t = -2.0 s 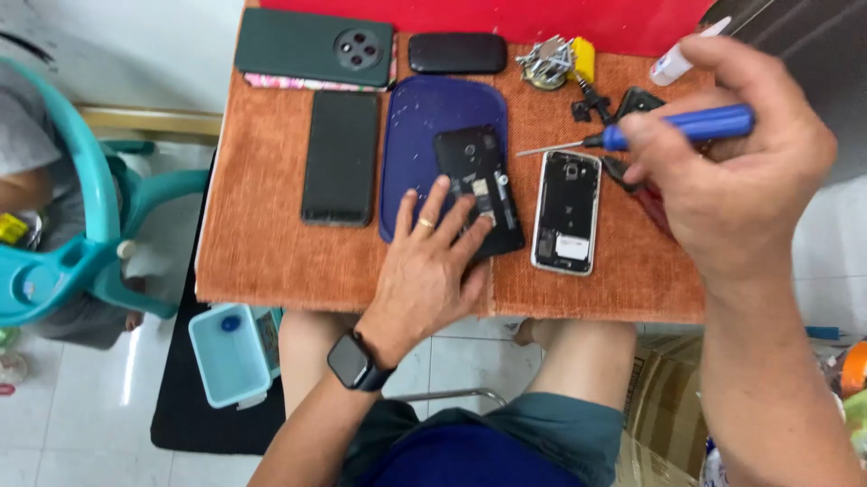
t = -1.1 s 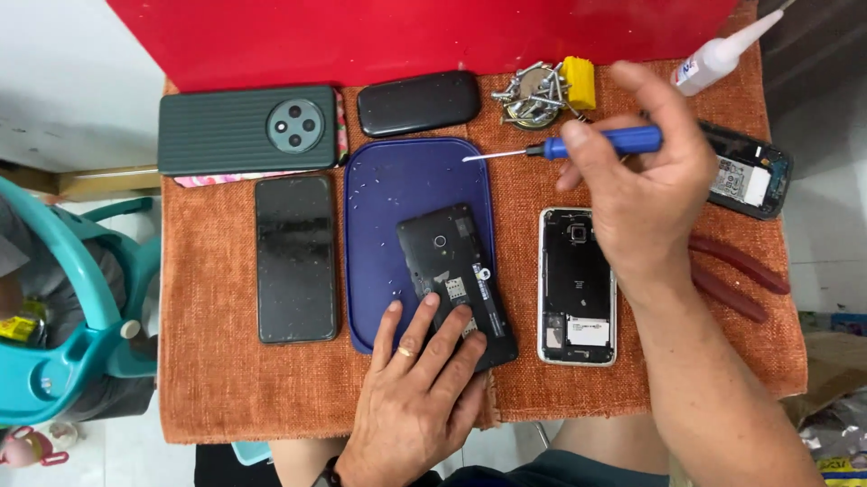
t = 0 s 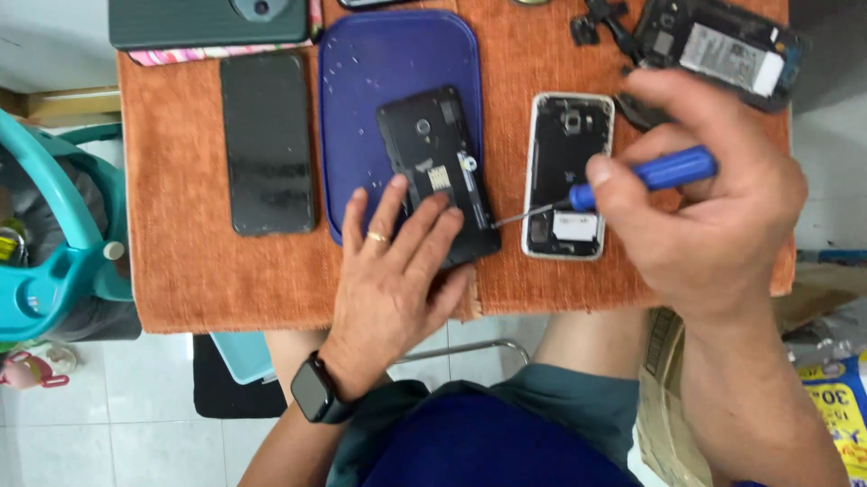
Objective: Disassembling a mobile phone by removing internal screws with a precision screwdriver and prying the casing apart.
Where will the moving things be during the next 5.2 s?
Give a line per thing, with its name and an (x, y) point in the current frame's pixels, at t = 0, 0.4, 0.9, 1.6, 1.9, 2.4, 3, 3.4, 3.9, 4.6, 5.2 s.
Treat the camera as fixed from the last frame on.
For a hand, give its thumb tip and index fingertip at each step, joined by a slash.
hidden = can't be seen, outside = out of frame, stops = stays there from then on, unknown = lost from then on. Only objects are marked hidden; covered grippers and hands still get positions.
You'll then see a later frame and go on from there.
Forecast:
blue-handled precision screwdriver: (596, 193) (588, 238) (588, 236) (592, 234) (592, 235) (593, 237) (591, 243) (585, 243) (578, 250) (576, 245) (577, 230)
left hand: (469, 265)/(457, 216) (468, 266)/(456, 222) (469, 267)/(457, 228) (472, 267)/(465, 232) (468, 267)/(476, 241) (469, 272)/(488, 249) (466, 270)/(484, 252) (462, 269)/(481, 251) (451, 269)/(470, 244) (458, 272)/(475, 250) (453, 272)/(474, 250)
right hand: (601, 154)/(640, 82) (577, 211)/(605, 151) (581, 207)/(611, 153) (605, 211)/(640, 163) (605, 215)/(637, 166) (603, 218)/(637, 169) (598, 225)/(638, 177) (592, 225)/(629, 175) (566, 239)/(596, 188) (574, 226)/(601, 179) (590, 206)/(608, 167)

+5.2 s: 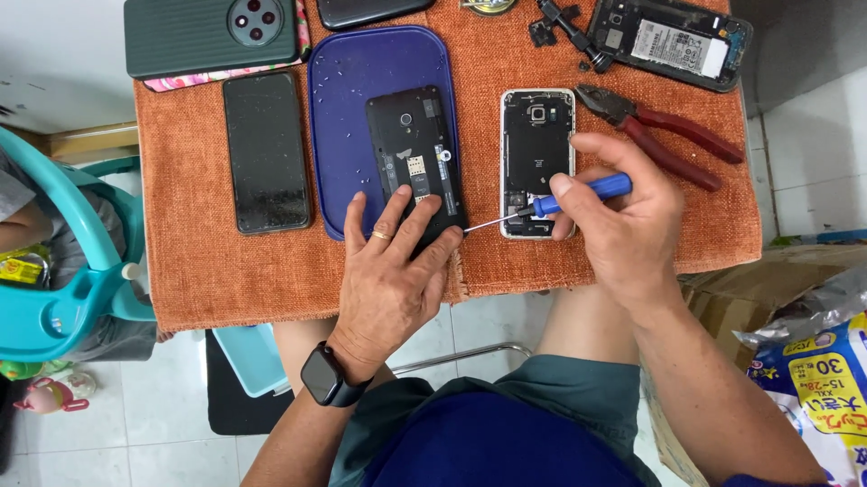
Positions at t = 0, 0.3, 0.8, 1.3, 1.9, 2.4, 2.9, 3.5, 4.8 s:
blue-handled precision screwdriver: (547, 206) (544, 209) (531, 220) (523, 220) (512, 220) (512, 221) (482, 227) (443, 235) (457, 226)
left hand: (439, 254)/(457, 233) (439, 253)/(457, 231) (445, 246)/(446, 220) (446, 245)/(440, 219) (446, 244)/(440, 221) (447, 244)/(441, 220) (442, 245)/(440, 220) (442, 248)/(438, 222) (441, 249)/(433, 225)
right hand: (556, 181)/(570, 145) (548, 186)/(567, 145) (522, 220)/(540, 168) (466, 229)/(437, 188) (500, 202)/(502, 158) (500, 205)/(500, 163) (446, 243)/(394, 209) (434, 228)/(383, 176) (434, 219)/(402, 163)

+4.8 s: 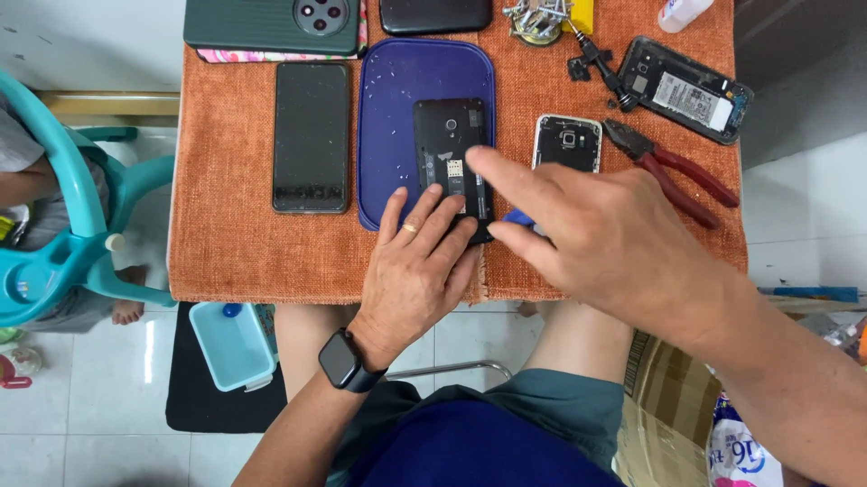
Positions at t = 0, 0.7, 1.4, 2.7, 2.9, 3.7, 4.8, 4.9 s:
blue-handled precision screwdriver: (518, 219) (673, 20) (569, 68) (579, 70) (562, 118) (550, 216) (537, 224) (535, 224)
left hand: (478, 246)/(474, 222) (450, 243)/(436, 208) (454, 249)/(440, 214) (453, 248)/(439, 215) (454, 248)/(438, 213) (462, 249)/(442, 199) (465, 251)/(454, 230) (465, 252)/(453, 229)
right hand: (493, 211)/(478, 155) outside/(698, 8) (569, 54)/(594, 15) (586, 56)/(612, 8) (574, 102)/(597, 49) (561, 209)/(586, 146) (544, 221)/(564, 166) (541, 224)/(564, 166)

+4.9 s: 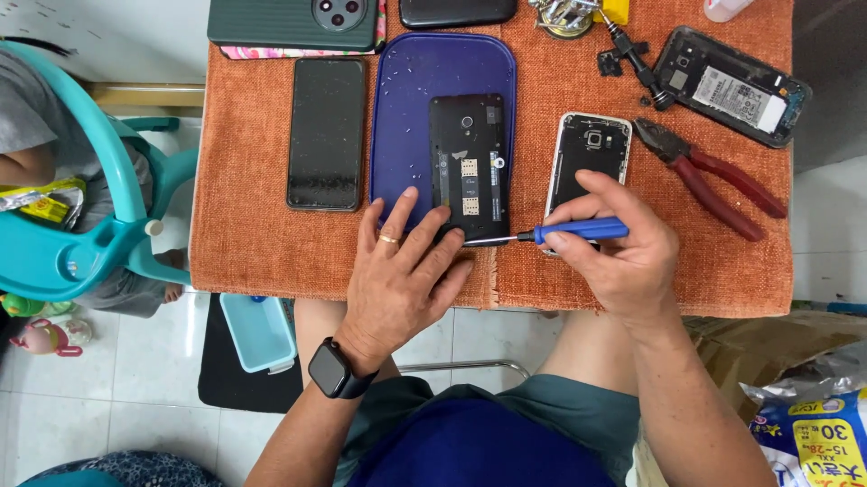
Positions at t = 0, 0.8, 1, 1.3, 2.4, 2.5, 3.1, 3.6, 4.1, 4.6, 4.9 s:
blue-handled precision screwdriver: (545, 234) (549, 236) (556, 237) (561, 236) (552, 239) (553, 238) (542, 239) (529, 246) (470, 238) (464, 244) (460, 248)
left hand: (470, 260)/(459, 236) (470, 257)/(464, 241) (468, 255)/(463, 241) (467, 255)/(461, 244) (459, 252)/(459, 242) (458, 253)/(461, 243) (453, 249)/(453, 236) (457, 249)/(453, 236) (450, 253)/(448, 240) stops
right hand: (551, 234)/(577, 175) (551, 234)/(576, 180) (564, 229)/(589, 181) (573, 226)/(602, 182) (560, 229)/(587, 186) (561, 228)/(589, 184) (546, 230)/(568, 189) (530, 241)/(546, 201) (431, 233)/(427, 182) (430, 241)/(417, 220) (433, 244)/(404, 192)

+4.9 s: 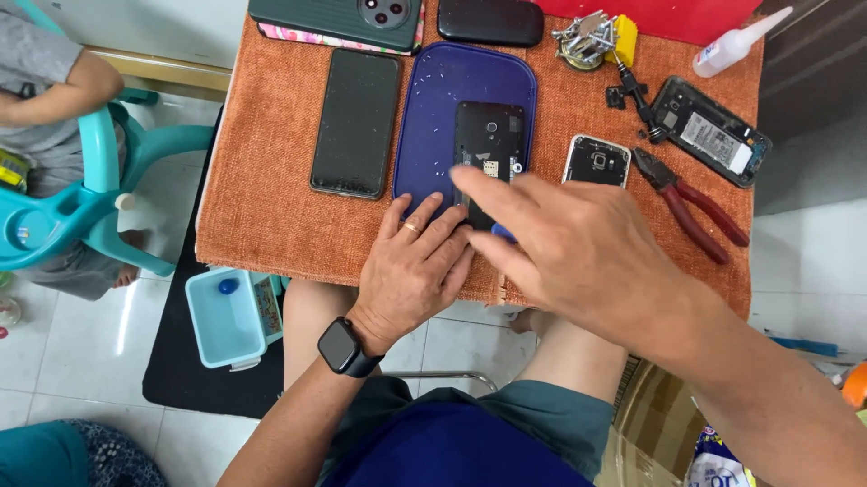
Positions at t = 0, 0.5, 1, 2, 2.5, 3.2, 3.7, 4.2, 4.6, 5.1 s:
right hand: (474, 229)/(459, 175) (469, 227)/(456, 175) (470, 228)/(467, 180) (472, 226)/(471, 186) (485, 237)/(450, 210) (480, 238)/(473, 200) (502, 232)/(470, 186) (489, 230)/(487, 183) (487, 238)/(490, 190) (492, 241)/(474, 198)

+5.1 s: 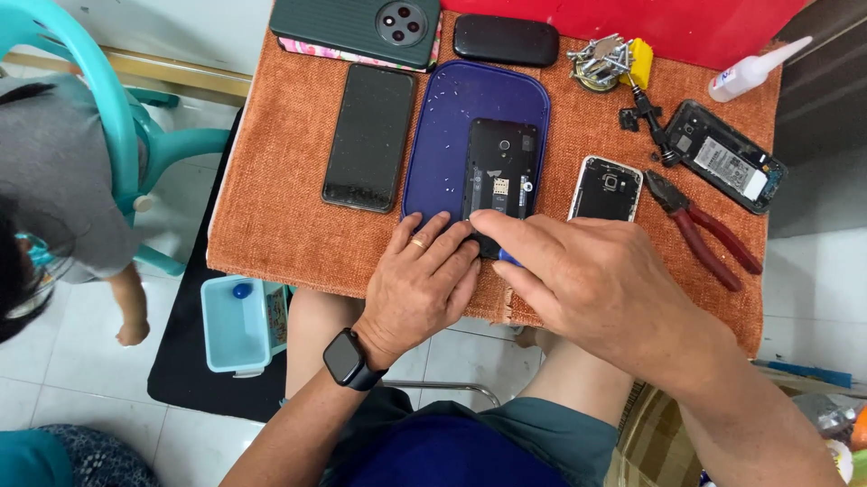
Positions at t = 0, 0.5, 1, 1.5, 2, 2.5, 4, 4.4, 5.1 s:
blue-handled precision screwdriver: (508, 256) (598, 151) (635, 129) (627, 116) (619, 118) (617, 120) (605, 130) stops
left hand: (478, 260)/(476, 245) (482, 261)/(480, 246) (484, 262)/(482, 247) (485, 265)/(483, 246) (484, 262)/(482, 245) (492, 248)/(487, 230) (490, 113)/(492, 102) (509, 133)/(511, 121) (511, 141)/(516, 132)
right hand: (499, 261)/(483, 218) (604, 131)/(630, 79) (659, 109)/(691, 81) (637, 101)/(671, 73) (628, 103)/(659, 79) (641, 97)/(653, 83) (618, 113)/(635, 91) (618, 112)/(634, 92) (617, 120)/(640, 90)

